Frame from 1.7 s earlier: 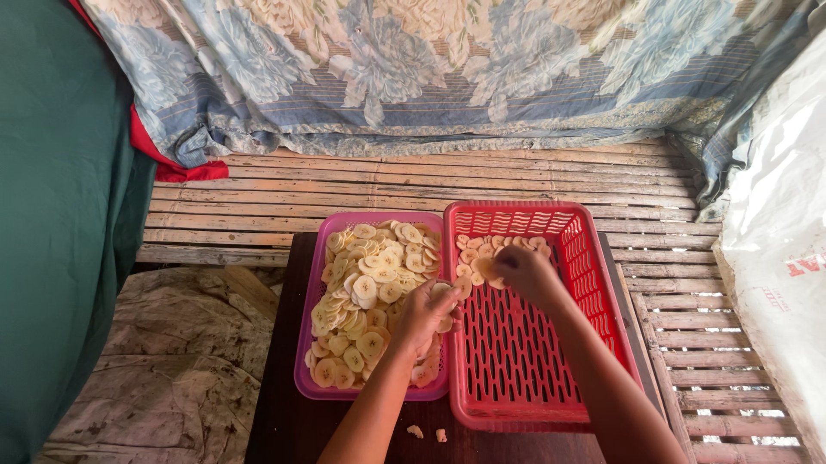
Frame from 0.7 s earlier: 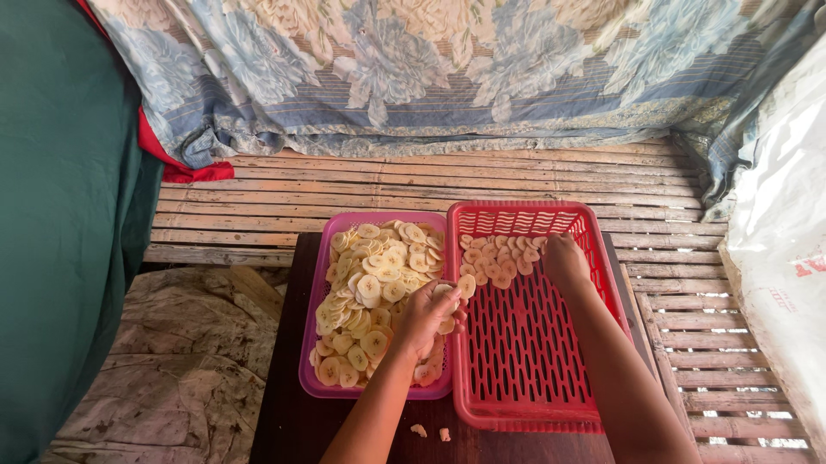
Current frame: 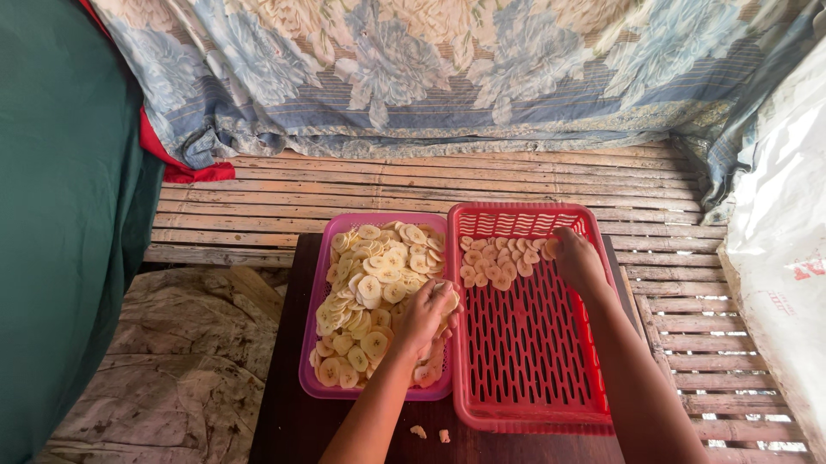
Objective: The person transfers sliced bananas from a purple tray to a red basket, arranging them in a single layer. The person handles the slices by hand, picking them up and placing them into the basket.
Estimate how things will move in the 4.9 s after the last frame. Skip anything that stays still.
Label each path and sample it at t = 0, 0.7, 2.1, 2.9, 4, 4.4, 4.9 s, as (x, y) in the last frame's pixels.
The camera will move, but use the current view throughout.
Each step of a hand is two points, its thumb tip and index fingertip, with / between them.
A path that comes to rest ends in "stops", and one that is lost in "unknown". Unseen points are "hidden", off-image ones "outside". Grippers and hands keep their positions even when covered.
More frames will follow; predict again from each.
handful of banana slices: (447, 304) (452, 305) (456, 300) (460, 312) (451, 309) (456, 321) (463, 318)
round banana slice: hidden (455, 289) (465, 290) (482, 293) hidden hidden hidden
round banana slice: hidden hidden hidden hidden (455, 296) (490, 283) (551, 267)
left hand: (447, 288)/(457, 292) (453, 294)/(464, 286) (458, 293)/(461, 293) (475, 291)/(473, 290) (456, 295)/(457, 281) (468, 294)/(470, 289) (463, 318)/(469, 281)
right hand: (554, 245)/(553, 237) (534, 245)/(530, 238) (551, 259)/(548, 264) (482, 285)/(483, 285) (536, 251)/(533, 244) (494, 284)/(490, 285) (556, 264)/(556, 261)

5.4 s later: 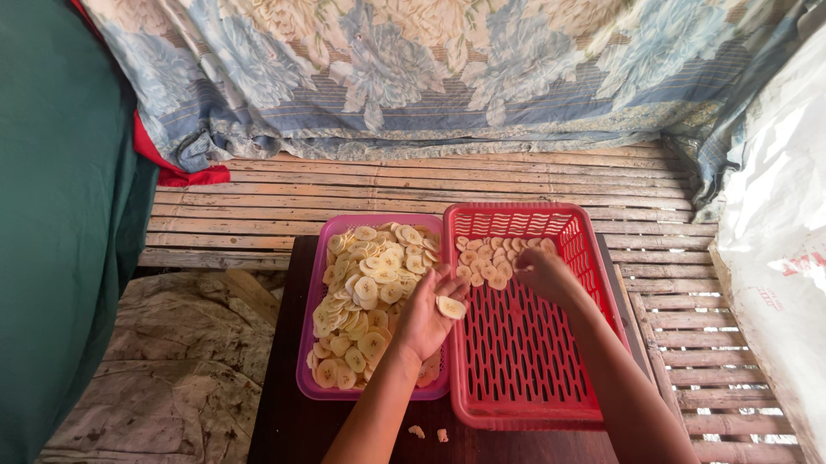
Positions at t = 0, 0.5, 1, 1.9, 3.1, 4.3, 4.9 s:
handful of banana slices: (450, 307) (452, 297) (464, 287) (467, 285) (452, 283) stops
round banana slice: hidden hidden hidden hidden hidden (490, 260) (484, 280)
left hand: (431, 271)/(449, 271) (430, 267)/(448, 264) (465, 288)/(466, 286) (459, 284)/(462, 289) (451, 285)/(452, 270) (447, 280)/(446, 281) (445, 281)/(445, 281)
right hand: (515, 271)/(513, 261) (460, 316)/(456, 289) (480, 288)/(475, 295) (483, 278)/(476, 268) (459, 281)/(456, 271) (486, 261)/(487, 256) (484, 275)/(487, 270)

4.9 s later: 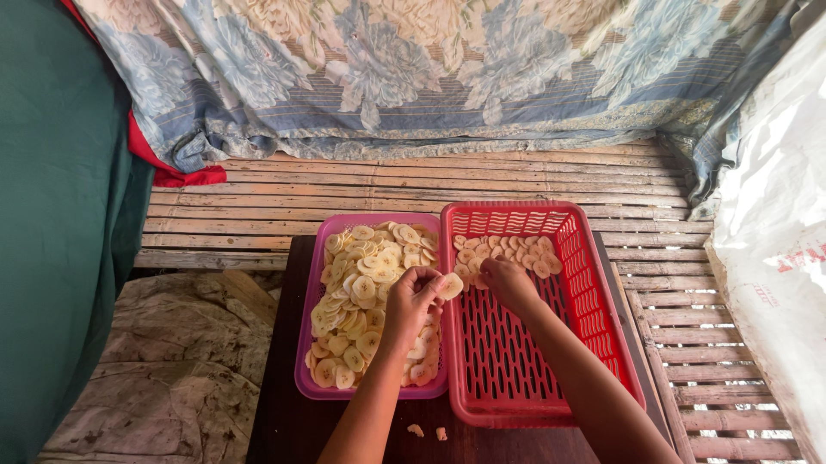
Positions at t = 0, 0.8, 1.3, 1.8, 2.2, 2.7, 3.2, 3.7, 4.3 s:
handful of banana slices: hidden hidden hidden (379, 271) (380, 270) (367, 246) (443, 281) stops
round banana slice: (448, 286) (511, 277) (511, 276) (512, 276) (512, 276) (512, 276) (512, 276) hidden hidden
left hand: (442, 280)/(442, 280) (426, 264)/(420, 252) (404, 282)/(387, 257) (402, 308)/(392, 261) (396, 291)/(389, 264) (377, 242)/(382, 238) (430, 269)/(449, 261) (434, 274)/(441, 269) (444, 288)/(443, 271)
right hand: (481, 274)/(484, 268) (514, 269)/(514, 262) (513, 257)/(514, 254) (440, 289)/(440, 284) (435, 298)/(432, 293) (438, 295)/(433, 291) (441, 291)/(442, 261) (448, 287)/(447, 267) (502, 257)/(498, 245)

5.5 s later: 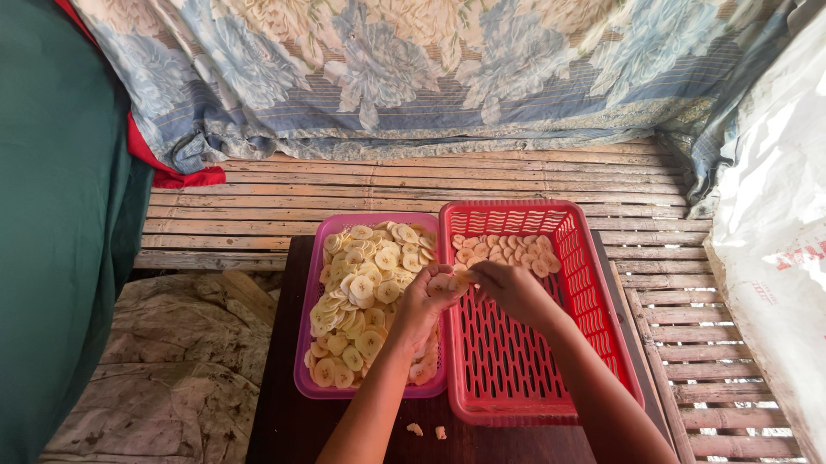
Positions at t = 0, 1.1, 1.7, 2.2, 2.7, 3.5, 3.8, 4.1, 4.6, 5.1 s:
handful of banana slices: (447, 284) (457, 285) (453, 290) (461, 286) (462, 286) (463, 285) (468, 277) hidden hidden hidden
left hand: (460, 294)/(453, 272) (467, 291)/(465, 273) (460, 284)/(458, 281) (455, 286)/(458, 283) (457, 285)/(461, 282) (455, 288)/(459, 276) (460, 281)/(459, 267) (415, 269)/(417, 255) (380, 297)/(361, 265) (369, 282)/(362, 256)
right hand: (476, 280)/(469, 272) (483, 278)/(478, 266) (553, 266)/(548, 270) (525, 259)/(527, 258) (508, 263)/(502, 263) (552, 264)/(550, 265) (475, 272)/(471, 269) (478, 275)/(477, 274) (483, 276)/(483, 275) (459, 281)/(461, 279)

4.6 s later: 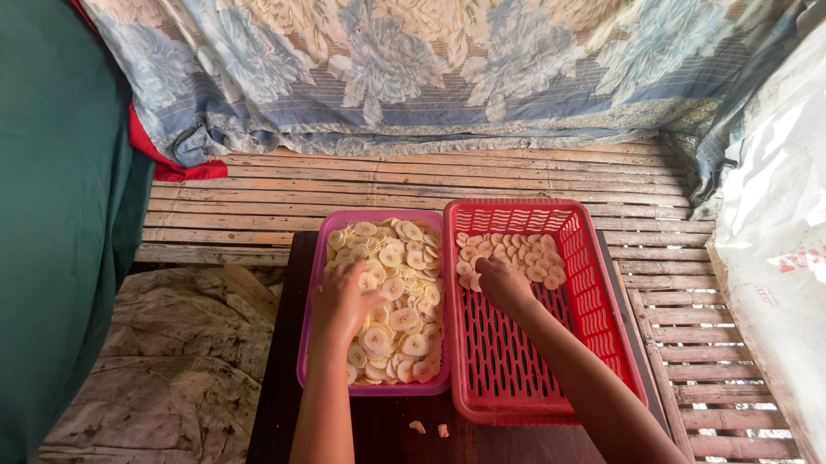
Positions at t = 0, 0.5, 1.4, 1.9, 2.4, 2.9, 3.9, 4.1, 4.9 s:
handful of banana slices: hidden (360, 276) (420, 285) (411, 290) (411, 290) (410, 289) (418, 290) stops
small banana scrap: hidden hidden hidden hidden (427, 374) (434, 395) (448, 379) (447, 377) hidden
left hand: (381, 295)/(361, 263) (369, 280)/(362, 254) (415, 276)/(422, 268) (409, 272)/(414, 270) (410, 276)/(415, 269) (408, 277)/(409, 262) (424, 268)/(424, 271) (415, 264)/(417, 268) (422, 269)/(425, 269)
right hand: (483, 275)/(484, 275) (460, 280)/(462, 278) (427, 278)/(425, 269) (438, 284)/(437, 281) (439, 380)/(430, 375) (434, 394)/(433, 375) (456, 343)/(437, 310) (465, 374)/(447, 364) (462, 299)/(454, 301)

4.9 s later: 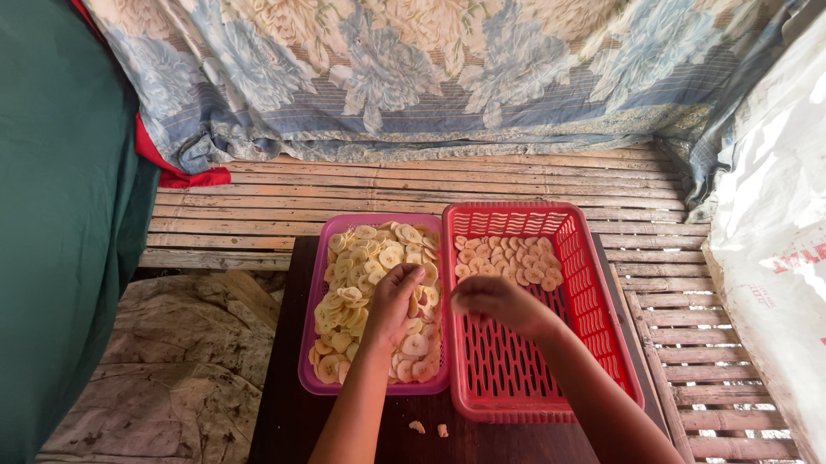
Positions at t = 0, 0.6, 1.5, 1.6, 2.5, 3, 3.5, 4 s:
red plastic basket: (534, 309) (534, 309) (534, 309) (534, 309) (530, 309) (553, 313) (564, 315) (565, 315)
handful of banana slices: (414, 296) (436, 284) (437, 289) (433, 285) (439, 286) (438, 288) (442, 283) (449, 279)
round banana slice: hidden (448, 280) (480, 283) (479, 282) hidden hidden hidden hidden
left hand: (420, 270)/(423, 271) (440, 279)/(443, 269) (438, 289)/(442, 275) (435, 284)/(438, 274) (442, 283)/(443, 271) (439, 287)/(441, 276) (442, 280)/(447, 271) (452, 277)/(450, 276)
right hand: (460, 300)/(452, 302) (460, 274)/(457, 274) (496, 271)/(493, 266) (492, 265)/(490, 258) (443, 274)/(459, 248) (461, 278)/(477, 252) (470, 270)/(465, 265) (463, 272)/(458, 268)

